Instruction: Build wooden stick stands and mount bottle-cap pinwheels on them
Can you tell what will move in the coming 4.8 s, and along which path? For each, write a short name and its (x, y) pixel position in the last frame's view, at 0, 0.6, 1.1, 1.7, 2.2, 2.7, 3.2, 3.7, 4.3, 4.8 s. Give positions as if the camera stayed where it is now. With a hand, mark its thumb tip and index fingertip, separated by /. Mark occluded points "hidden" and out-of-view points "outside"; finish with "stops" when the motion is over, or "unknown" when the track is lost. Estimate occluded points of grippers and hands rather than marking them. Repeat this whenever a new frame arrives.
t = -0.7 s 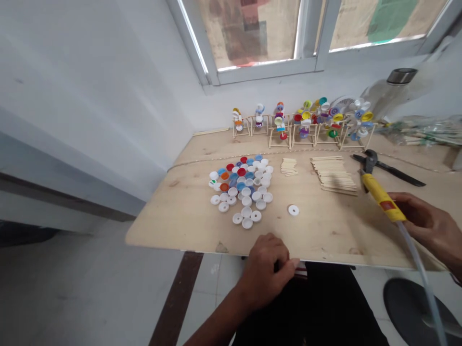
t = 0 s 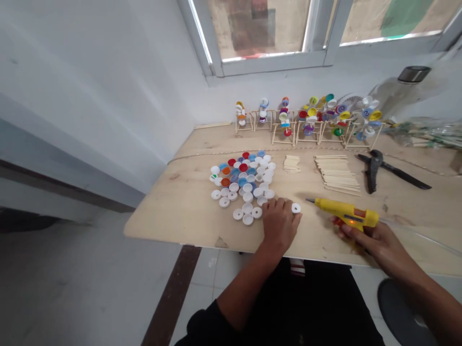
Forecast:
left hand: (299, 215)/(293, 208) (300, 212)/(299, 205) (293, 194)/(293, 191) (302, 167)/(299, 154) (305, 172)/(303, 163) (306, 182)/(307, 171) (296, 188)/(297, 188) (297, 193)/(296, 193) (293, 170)/(293, 172) (293, 168)/(293, 170)

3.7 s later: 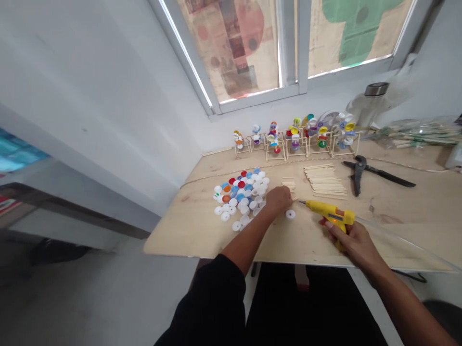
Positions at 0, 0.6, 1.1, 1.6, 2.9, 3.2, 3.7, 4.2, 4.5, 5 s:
short wooden stick: hidden hidden hidden hidden hidden hidden hidden (277, 190) (274, 214) hidden
left hand: (289, 201)/(289, 202) (282, 181)/(284, 183) (284, 180)/(286, 181) (286, 180)/(288, 181) (289, 187)/(291, 189) (288, 189)/(290, 191) (288, 190)/(290, 192) (277, 194)/(277, 195) (276, 218)/(277, 214) (271, 215)/(272, 213)

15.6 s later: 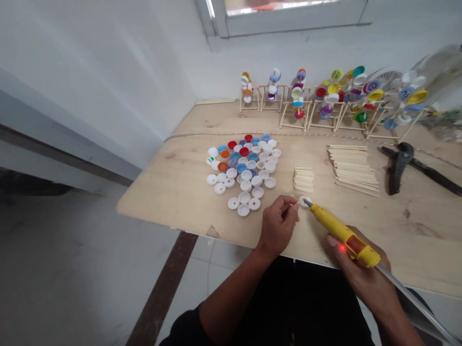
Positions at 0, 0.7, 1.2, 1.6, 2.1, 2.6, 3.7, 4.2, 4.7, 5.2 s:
yellow hot glue gun: (345, 237) (344, 238) (344, 238) (343, 237) (343, 237) (342, 236) (342, 235) (343, 235) (343, 235) (360, 235)

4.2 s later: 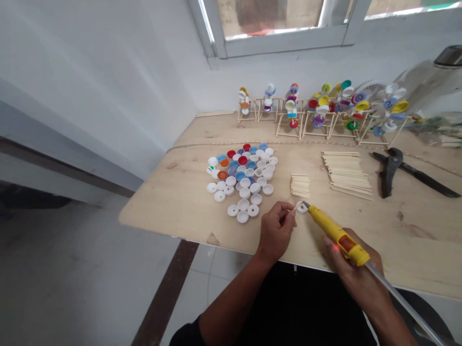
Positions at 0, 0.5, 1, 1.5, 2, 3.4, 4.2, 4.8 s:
yellow hot glue gun: (339, 237) (338, 237) (354, 237) (374, 237) (365, 234) stops
left hand: (295, 211)/(295, 211) (295, 211)/(294, 211) (295, 211)/(294, 212) (294, 211)/(295, 211) (288, 209)/(290, 209) stops

